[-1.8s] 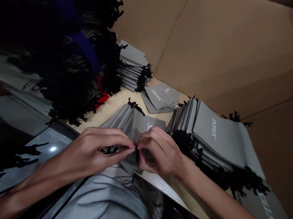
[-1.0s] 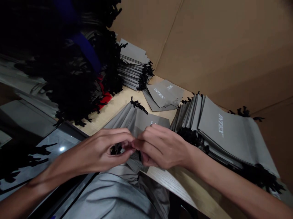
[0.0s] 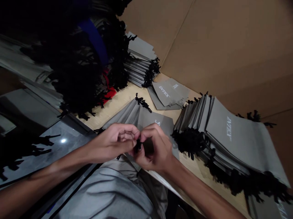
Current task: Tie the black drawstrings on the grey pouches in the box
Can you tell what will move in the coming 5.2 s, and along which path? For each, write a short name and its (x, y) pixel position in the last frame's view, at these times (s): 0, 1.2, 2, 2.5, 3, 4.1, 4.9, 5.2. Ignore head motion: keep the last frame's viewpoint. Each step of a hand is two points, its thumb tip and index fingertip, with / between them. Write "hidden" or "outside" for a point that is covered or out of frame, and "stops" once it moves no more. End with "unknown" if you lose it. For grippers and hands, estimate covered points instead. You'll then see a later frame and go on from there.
grey INTEX pouch with black drawstring: (153, 128) (161, 127) (162, 129) (161, 128) (155, 128) stops
left hand: (142, 149)/(139, 145) (138, 131)/(136, 134) (137, 139)/(144, 140) (141, 143)/(140, 135) (114, 135)/(118, 129) (114, 139)/(122, 131) (109, 133)/(108, 143) (114, 138)/(119, 122)
right hand: (141, 145)/(139, 143) (151, 142)/(149, 141) (149, 142)/(146, 141) (143, 143)/(141, 139) (117, 136)/(117, 125) (122, 133)/(120, 132) (125, 130)/(122, 130) (124, 131)/(123, 131)

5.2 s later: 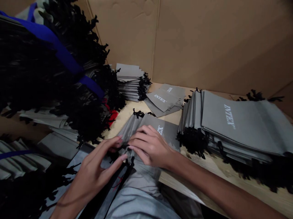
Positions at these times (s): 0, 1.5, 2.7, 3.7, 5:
grey INTEX pouch with black drawstring: (157, 136) (158, 138) (156, 138) (158, 136) (161, 143)
left hand: (122, 155)/(123, 140) (123, 156)/(124, 155) (108, 158)/(110, 170) (108, 153)/(105, 161) (131, 165)/(131, 160)
right hand: (130, 147)/(129, 147) (134, 149)/(136, 151) (134, 152)/(137, 152) (145, 151)/(139, 155) (137, 168)/(135, 164)

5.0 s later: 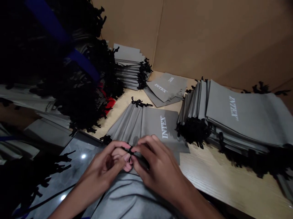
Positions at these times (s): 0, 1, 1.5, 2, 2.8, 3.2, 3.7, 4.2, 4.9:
grey INTEX pouch with black drawstring: (160, 133) (160, 131) (160, 131) (160, 132) (158, 132) (159, 131) (157, 126) (158, 127) (157, 129)
left hand: (128, 154)/(129, 148) (128, 155)/(129, 150) (125, 155)/(130, 153) (127, 156)/(130, 155) (129, 161)/(125, 150) (129, 153)/(126, 143) (132, 143)/(136, 134) (132, 143)/(136, 134) (129, 144)/(136, 135)
right hand: (135, 156)/(132, 153) (135, 159)/(132, 155) (133, 159)/(132, 156) (134, 159)/(132, 156) (139, 160)/(135, 158) (135, 153)/(135, 153) (139, 142)/(139, 143) (142, 141)/(140, 146) (142, 143)/(141, 149)

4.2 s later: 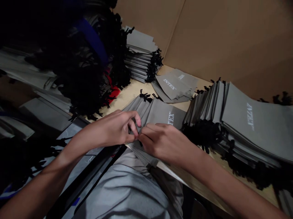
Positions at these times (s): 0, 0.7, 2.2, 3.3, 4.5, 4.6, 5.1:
grey INTEX pouch with black drawstring: (164, 124) (163, 125) (163, 129) (168, 129) (165, 126) stops
left hand: (134, 137)/(139, 128) (131, 137)/(139, 129) (135, 143)/(136, 132) (142, 147)/(138, 137) (131, 128)/(130, 126) (131, 128)/(130, 125) (135, 130)/(131, 127)
right hand: (145, 136)/(142, 141) (145, 138)/(143, 144) (146, 143)/(140, 141) (145, 145)/(143, 145) (134, 131)/(131, 129) (135, 131)/(131, 128) (140, 128)/(131, 120)

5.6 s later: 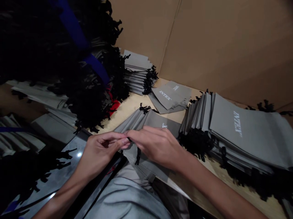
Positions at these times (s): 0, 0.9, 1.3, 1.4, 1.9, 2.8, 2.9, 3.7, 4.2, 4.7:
left hand: (133, 142)/(128, 142) (126, 142)/(126, 134) (127, 140)/(123, 134) (127, 138)/(122, 134) (131, 136)/(122, 137) (132, 140)/(123, 135) (132, 142)/(123, 134) (126, 144)/(121, 134) (125, 143)/(126, 141) (121, 144)/(129, 139)
right hand: (136, 139)/(127, 138) (131, 144)/(129, 145) (135, 144)/(131, 146) (136, 143)/(133, 146) (134, 140)/(132, 144) (134, 142)/(133, 145) (133, 143)/(132, 145) (132, 148)/(130, 149) (129, 148)/(125, 135) (129, 141)/(128, 136)

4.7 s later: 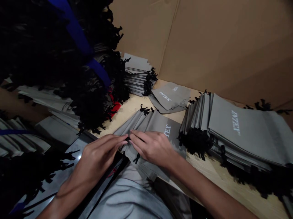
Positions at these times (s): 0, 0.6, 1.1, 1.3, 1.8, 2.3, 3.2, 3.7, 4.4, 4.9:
left hand: (123, 144)/(131, 139) (126, 144)/(132, 139) (127, 144)/(129, 141) (127, 143)/(128, 139) (127, 144)/(128, 143) (126, 164)/(119, 158) (124, 160)/(122, 155) (119, 157)/(126, 150) (117, 148)/(121, 144) (120, 148)/(121, 150)
right hand: (131, 141)/(130, 136) (135, 140)/(132, 138) (136, 141)/(134, 141) (135, 139)/(135, 140) (135, 143)/(136, 146) (137, 149)/(137, 148) (141, 147)/(135, 148) (123, 154)/(123, 146) (121, 146)/(122, 144) (131, 149)/(129, 153)

